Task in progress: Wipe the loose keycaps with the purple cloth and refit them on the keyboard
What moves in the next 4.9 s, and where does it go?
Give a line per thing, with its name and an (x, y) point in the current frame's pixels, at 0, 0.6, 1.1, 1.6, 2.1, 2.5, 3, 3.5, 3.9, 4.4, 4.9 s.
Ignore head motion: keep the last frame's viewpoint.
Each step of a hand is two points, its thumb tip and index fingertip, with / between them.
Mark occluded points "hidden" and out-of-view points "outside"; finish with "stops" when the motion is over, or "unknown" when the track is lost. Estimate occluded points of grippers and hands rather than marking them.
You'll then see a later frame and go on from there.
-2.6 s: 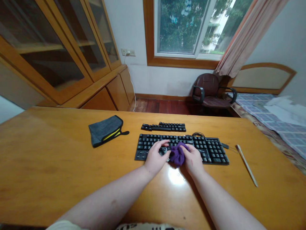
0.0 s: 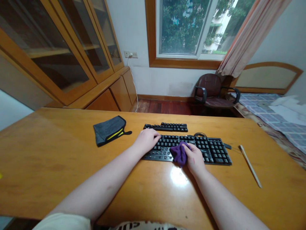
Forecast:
left hand: (160, 137)/(160, 138) (162, 123)/(163, 122) (163, 123)/(163, 123) (172, 139)/(174, 136) (174, 154)/(173, 149) (173, 154)/(173, 151) (171, 151)/(171, 148) (171, 151)/(172, 148) (172, 153)/(174, 152) (172, 154)/(173, 152) (173, 153)/(173, 149)
right hand: (183, 145)/(181, 146) (182, 145)/(180, 146) (182, 145)/(180, 146) (183, 145)/(181, 144) (180, 148)/(178, 147) (174, 156)/(173, 153) (173, 158)/(173, 146) (179, 150)/(176, 146) (173, 157)/(171, 152) (173, 157)/(172, 154) (176, 153)/(176, 152)

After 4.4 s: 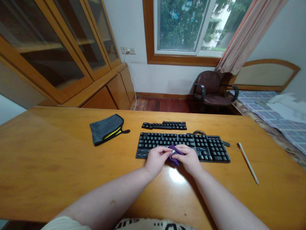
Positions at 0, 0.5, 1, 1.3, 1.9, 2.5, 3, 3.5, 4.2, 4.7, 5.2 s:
purple cloth: (175, 155) (176, 158) (175, 155) (177, 160) (176, 157) (178, 161) (181, 152) (181, 151) stops
black keycap: (173, 151) (172, 150) (173, 151) (173, 151) (174, 154) (174, 157) (171, 150) (159, 144) (161, 145) hidden hidden
left hand: (171, 152)/(172, 151) (171, 151)/(172, 147) (171, 155)/(173, 150) (172, 155)/(174, 150) (172, 156)/(176, 152) (175, 160)/(174, 153) (169, 152)/(170, 147) (159, 146)/(160, 143) (162, 149)/(163, 146) (162, 148)/(163, 147) (163, 149)/(163, 150)
right hand: (172, 156)/(171, 152) (175, 151)/(175, 151) (172, 152)/(173, 151) (175, 148)/(173, 151) (172, 154)/(176, 148) (175, 156)/(179, 153) (182, 145)/(186, 144) (183, 143)/(185, 142) (182, 143)/(185, 143) (182, 144)/(185, 143) (182, 144)/(183, 139)

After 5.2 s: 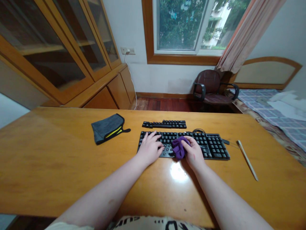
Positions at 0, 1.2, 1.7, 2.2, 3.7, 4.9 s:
purple cloth: (179, 147) (176, 145) (175, 144) (179, 145) (173, 145) (174, 150)
black keycap: hidden hidden (164, 117) (174, 138) (174, 147) (172, 149)
left hand: (163, 148)/(163, 148) (163, 120)/(164, 119) (163, 118)/(164, 117) (172, 139)/(174, 136) (172, 149)/(172, 145) (173, 153)/(173, 143)
right hand: (182, 142)/(182, 138) (183, 150)/(178, 144) (183, 147)/(178, 144) (182, 142)/(182, 140) (175, 151)/(175, 143) (173, 150)/(172, 148)

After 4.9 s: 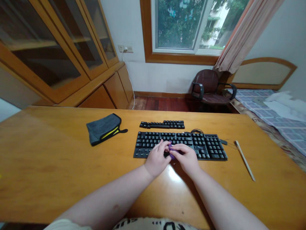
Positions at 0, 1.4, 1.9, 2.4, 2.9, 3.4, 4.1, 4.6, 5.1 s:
purple cloth: (171, 151) (181, 146) stops
black keycap: (169, 150) (165, 142) hidden hidden hidden hidden hidden hidden hidden
left hand: (170, 154)/(171, 144) (164, 144)/(166, 140) (164, 146)/(165, 143) (163, 147)/(165, 144) (163, 147)/(165, 144) (163, 146)/(165, 144) (167, 151)/(167, 148) (162, 123)/(162, 123) (165, 119)/(164, 119)
right hand: (171, 151)/(170, 149) (184, 139)/(183, 137) stops

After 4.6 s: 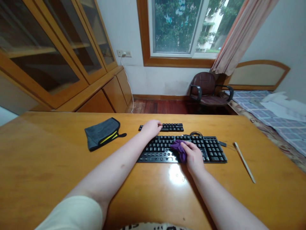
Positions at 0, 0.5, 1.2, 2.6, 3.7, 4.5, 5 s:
purple cloth: (179, 150) (180, 149) (180, 149) (172, 150) (177, 154) (174, 152) (176, 150)
black keycap: hidden hidden (163, 120) (171, 151) stops
left hand: (161, 127)/(161, 126) (164, 122)/(164, 122) (164, 122)/(164, 122) (172, 154)/(171, 149) (171, 156)/(172, 145) (175, 157)/(171, 153) (174, 156)/(167, 151)
right hand: (182, 143)/(180, 141) (183, 143)/(181, 141) (183, 143)/(181, 141) (173, 154)/(172, 151) (176, 149)/(175, 148) (175, 150)/(174, 150) (177, 149)/(174, 147)

